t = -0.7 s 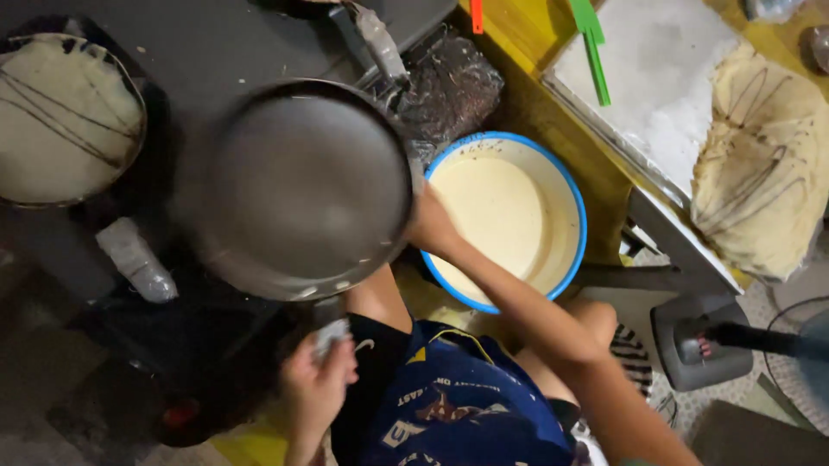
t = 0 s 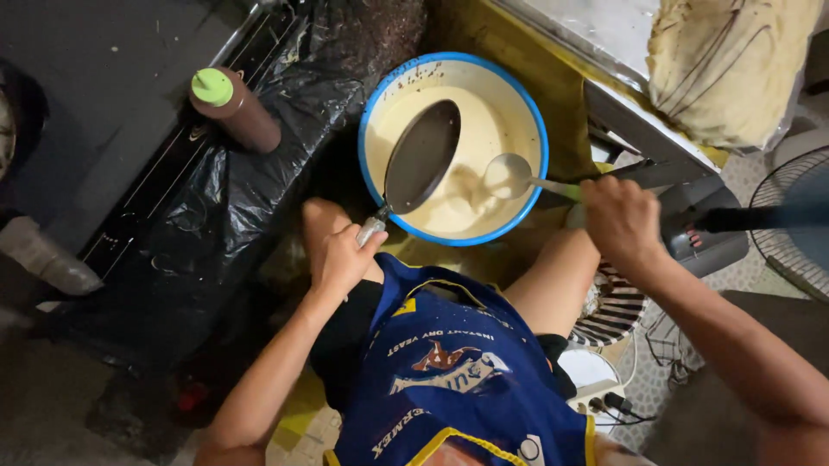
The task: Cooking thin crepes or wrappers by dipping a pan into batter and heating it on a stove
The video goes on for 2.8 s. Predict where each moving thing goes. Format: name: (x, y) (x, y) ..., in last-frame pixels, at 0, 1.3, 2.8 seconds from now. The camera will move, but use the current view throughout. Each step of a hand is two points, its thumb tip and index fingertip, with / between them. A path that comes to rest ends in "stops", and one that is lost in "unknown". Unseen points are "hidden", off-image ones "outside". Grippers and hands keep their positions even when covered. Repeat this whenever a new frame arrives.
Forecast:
black frying pan with wrapped handle: (421, 158) (398, 119) (508, 158)
metal ladle with green handle: (534, 181) (470, 127) (523, 112)
left hand: (384, 233)/(360, 240) (410, 221)/(416, 232) (465, 256)/(456, 263)
right hand: (595, 204)/(591, 200) (574, 202)/(558, 176) (622, 187)/(604, 165)

